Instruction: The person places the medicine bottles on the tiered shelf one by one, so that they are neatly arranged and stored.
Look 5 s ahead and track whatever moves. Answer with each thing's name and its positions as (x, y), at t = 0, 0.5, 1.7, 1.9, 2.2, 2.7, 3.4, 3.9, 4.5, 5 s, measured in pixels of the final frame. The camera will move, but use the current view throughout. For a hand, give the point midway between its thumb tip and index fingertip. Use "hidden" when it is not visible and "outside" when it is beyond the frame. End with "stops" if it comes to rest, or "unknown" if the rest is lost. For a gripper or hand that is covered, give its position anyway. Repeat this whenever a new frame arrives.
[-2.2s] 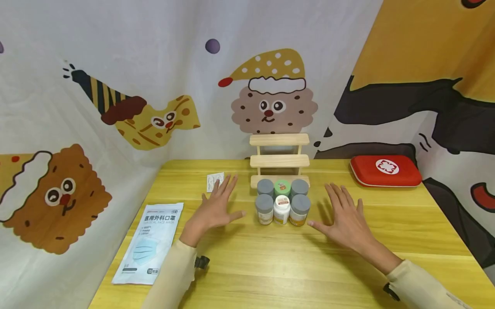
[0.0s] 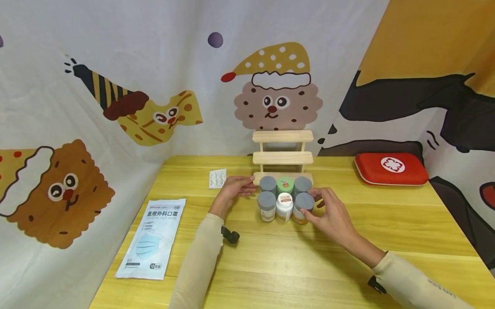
gray-capped medicine bottle: (303, 209) (308, 210) (290, 163) (288, 152) (283, 140) (274, 124) (266, 124) stops
right hand: (308, 202) (312, 203) (294, 155) (290, 144) (285, 131) (277, 116) (267, 111) (268, 110) (275, 119) (282, 147)

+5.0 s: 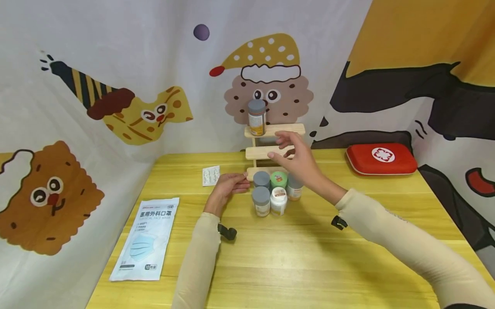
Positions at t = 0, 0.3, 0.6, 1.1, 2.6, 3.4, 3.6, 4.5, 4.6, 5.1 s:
white medicine bottle: (278, 201) (278, 201) (278, 201) (278, 201) (280, 200) (281, 179) (279, 166) (282, 126) (283, 122) (280, 116)
right hand: (274, 142) (280, 164) (284, 181) (284, 196) (284, 196) (287, 174) (285, 160) (288, 118) (288, 114) (287, 108)

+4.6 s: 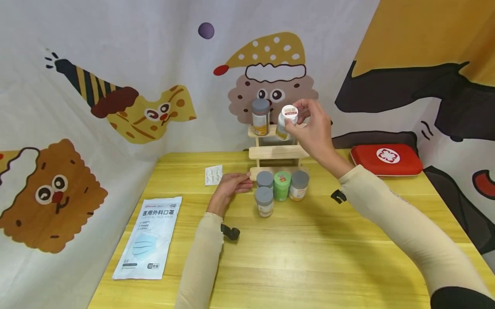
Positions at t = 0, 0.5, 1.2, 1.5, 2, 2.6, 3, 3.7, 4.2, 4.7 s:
white medicine bottle: (287, 122) (284, 116) (279, 116) stops
right hand: (293, 114) (291, 107) (286, 105) (282, 104) (283, 104) (288, 115) (283, 133) (275, 170) (271, 189) (268, 195)

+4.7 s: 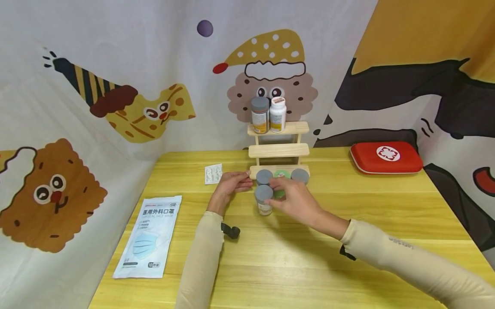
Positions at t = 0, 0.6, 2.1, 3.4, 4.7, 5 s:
gray-capped medicine bottle: (265, 200) (264, 201) (279, 182) (304, 122) (299, 112) (298, 112)
right hand: (268, 193) (267, 195) (284, 176) (309, 114) (305, 99) (304, 100)

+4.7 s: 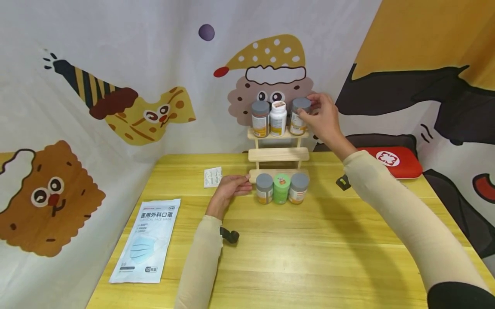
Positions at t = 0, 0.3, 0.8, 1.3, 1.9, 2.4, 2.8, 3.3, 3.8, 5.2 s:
gray-capped medicine bottle: (299, 188) (299, 188) (299, 188) (299, 188) (299, 188) (299, 188) (299, 188) (298, 188) (298, 189) (301, 156)
right hand: (306, 103) (305, 104) (309, 107) (314, 123) (310, 149) (305, 171) (302, 179) (300, 181) (301, 181) (303, 146)

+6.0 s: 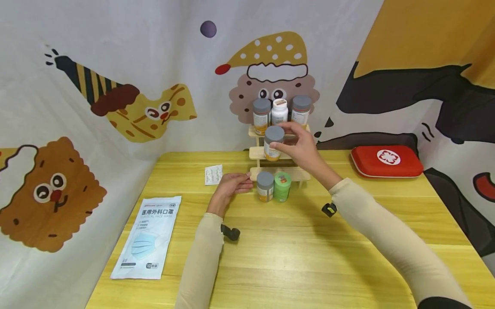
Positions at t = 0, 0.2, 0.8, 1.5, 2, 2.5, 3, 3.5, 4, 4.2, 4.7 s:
gray-capped medicine bottle: (273, 143) (270, 143) (265, 141) stops
right hand: (275, 135) (270, 134) (267, 132) (267, 132) (271, 136) (279, 152) (285, 170) (288, 179) stops

